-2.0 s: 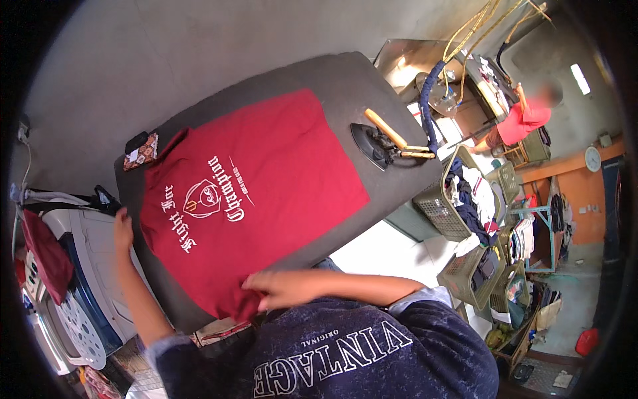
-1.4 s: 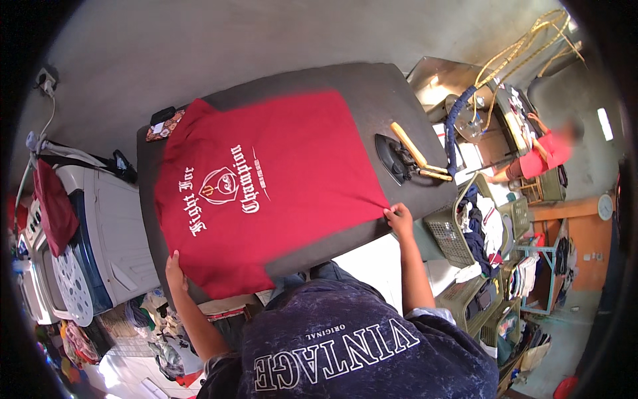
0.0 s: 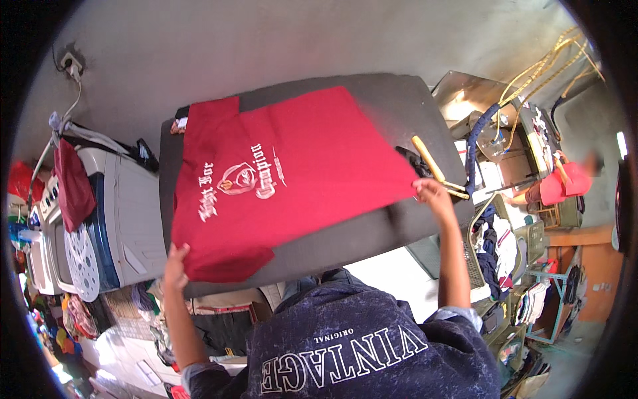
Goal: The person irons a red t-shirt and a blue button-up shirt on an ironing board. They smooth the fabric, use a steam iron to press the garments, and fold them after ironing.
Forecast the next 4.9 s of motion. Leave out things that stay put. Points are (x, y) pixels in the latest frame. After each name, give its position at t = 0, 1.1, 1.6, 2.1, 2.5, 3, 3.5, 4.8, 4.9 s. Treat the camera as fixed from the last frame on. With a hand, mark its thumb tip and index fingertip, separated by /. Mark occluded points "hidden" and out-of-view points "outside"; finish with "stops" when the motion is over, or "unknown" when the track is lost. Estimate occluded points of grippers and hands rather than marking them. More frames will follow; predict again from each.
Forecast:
red printed shirt: (284, 170) (291, 189) (282, 192) stops
steam iron with wooden handle: (419, 164) (419, 164) (419, 164) (395, 173) (258, 265) (237, 267) (368, 205) (345, 190) (328, 212)
left hand: (186, 245)/(185, 232) (214, 274)/(198, 267) (220, 271)/(202, 263) (216, 282)/(216, 283) (215, 280)/(218, 282) (210, 274)/(207, 272) (225, 251)/(211, 236) (210, 244)/(202, 229) (210, 244)/(202, 230)
right hand: (418, 188)/(414, 185) (400, 216)/(402, 212) (393, 170)/(410, 154) (398, 151)/(411, 155) (268, 268)/(268, 250) (237, 268)/(241, 252) (372, 189)/(387, 187) (345, 175)/(361, 173) (324, 207)/(339, 199)

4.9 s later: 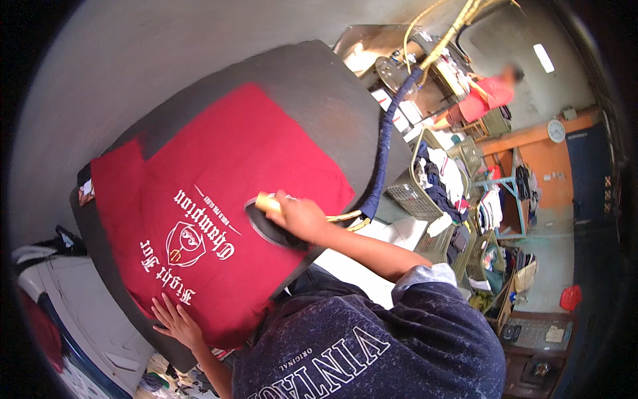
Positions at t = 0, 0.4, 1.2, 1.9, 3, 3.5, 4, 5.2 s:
red printed shirt: (219, 211) (219, 211) (232, 225) stops
steam iron with wooden handle: (276, 219) (324, 173) (347, 132) (342, 131) (156, 254) (254, 212) (236, 214) (300, 179)
left hand: (177, 305)/(161, 295) (176, 307)/(160, 296) (204, 341)/(199, 342) (154, 300)/(136, 299) (149, 296)/(153, 302) (148, 296)/(153, 304) (131, 264)/(133, 271) (171, 366)/(164, 373)
right hand: (270, 215)/(281, 200) (321, 161)/(336, 156) (355, 204)/(359, 199) (335, 111)/(348, 97) (138, 262)/(135, 244) (241, 210)/(248, 190) (233, 226)/(229, 208) (295, 184)/(302, 168)

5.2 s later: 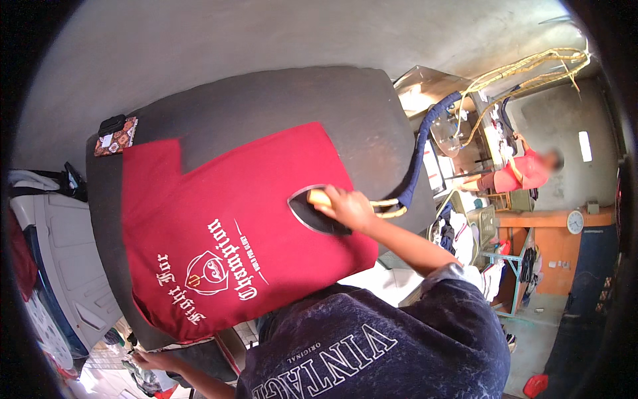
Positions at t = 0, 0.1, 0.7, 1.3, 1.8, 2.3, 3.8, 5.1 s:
red printed shirt: (247, 229) (247, 229) (238, 226) (234, 236) (224, 217) stops
steam iron with wooden handle: (321, 207) (311, 171) (363, 134) (367, 141) (367, 141) (367, 141) (367, 141) (291, 241)
left hand: (136, 338)/(127, 341) (177, 350)/(175, 345) (220, 344)/(214, 334) (198, 372)/(197, 356) (162, 317)/(160, 322) (168, 323)/(167, 327) (207, 303)/(198, 295) (175, 327)/(171, 325)
right hand: (316, 212)/(328, 198) (309, 162)/(324, 151) (357, 120)/(371, 103) (369, 247)/(367, 243) (352, 191)/(356, 198) (346, 197)/(354, 190) (333, 216)/(342, 193) (282, 236)/(282, 210)

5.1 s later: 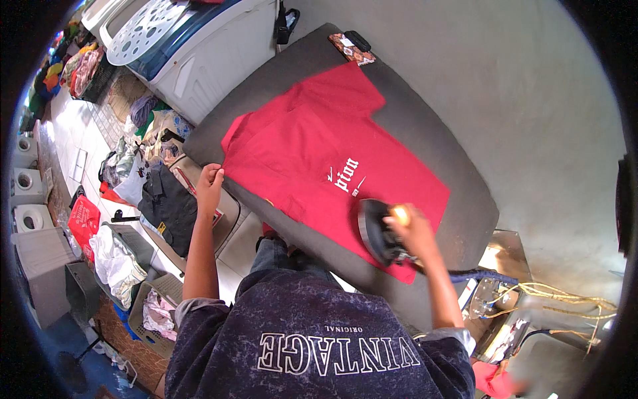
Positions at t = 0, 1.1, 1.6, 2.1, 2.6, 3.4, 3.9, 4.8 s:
red printed shirt: (329, 170) (329, 170) (329, 170) (337, 181) (337, 175) (332, 197) (318, 193) (325, 183)
steam iron with wooden handle: (385, 229) (420, 253) (448, 258) stops
left hand: (222, 170)/(221, 166) (217, 166)/(214, 168) (245, 165)/(246, 156) (271, 125)/(267, 137) (279, 99)/(275, 94) (248, 156)/(243, 150) (264, 111)/(267, 111) (269, 133)/(261, 130)
right hand: (389, 220)/(400, 210) (435, 240)/(442, 249) (376, 190)/(378, 185) (307, 208)/(300, 192) (404, 189)/(407, 171) (418, 264)/(423, 257) (428, 228)/(429, 224) (391, 212)/(398, 202)

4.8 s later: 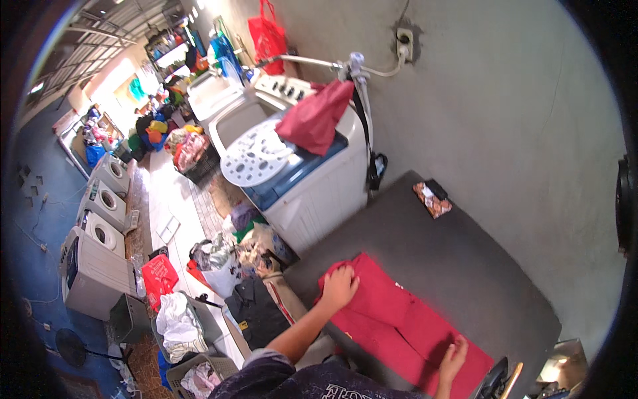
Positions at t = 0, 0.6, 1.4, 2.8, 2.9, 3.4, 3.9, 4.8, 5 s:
steam iron with wooden handle: (498, 382) (498, 382) (498, 382) (498, 382) (498, 382) (497, 379) (475, 368) (438, 329) (464, 356)
left hand: (358, 279)/(352, 275) (358, 291)/(355, 286) (346, 283)/(343, 282) (424, 333)/(429, 327) (436, 342)/(448, 330) (395, 289)/(400, 280) (347, 247)/(344, 249) (352, 253)/(347, 249) (352, 252)/(345, 250)
right hand: (453, 347)/(461, 337) (401, 310)/(408, 311) (408, 324)/(410, 326) (464, 373)/(470, 370) (468, 363)/(476, 359) (510, 369)/(517, 373) (482, 363)/(491, 360) (425, 317)/(437, 317) (458, 346)/(468, 349)

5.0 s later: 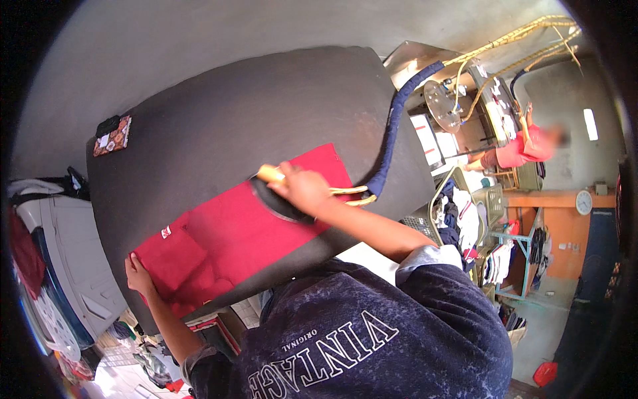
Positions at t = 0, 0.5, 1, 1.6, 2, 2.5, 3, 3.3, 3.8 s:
red printed shirt: (239, 229) (239, 229) (270, 207) (249, 225) (244, 228) (245, 228) (229, 208) (238, 211) (236, 211)
steam iron with wooden handle: (283, 194) (363, 133) (366, 139) (366, 139) (366, 139) (366, 139) (366, 139) (366, 139) (360, 135)
left hand: (132, 253)/(132, 257) (226, 260)/(211, 241) (287, 257)/(274, 233) (191, 244)/(198, 233) (222, 243)/(201, 227) (223, 245)/(218, 239) (166, 244)/(178, 226) (186, 239)/(183, 230) (185, 254)/(174, 248)
right hand: (273, 184)/(287, 171) (351, 138)/(364, 128) (371, 151)/(363, 145) (236, 289)/(222, 267) (274, 203)/(273, 178) (271, 221)/(271, 211) (313, 245)/(302, 241) (275, 210)/(266, 183) (358, 121)/(373, 117)

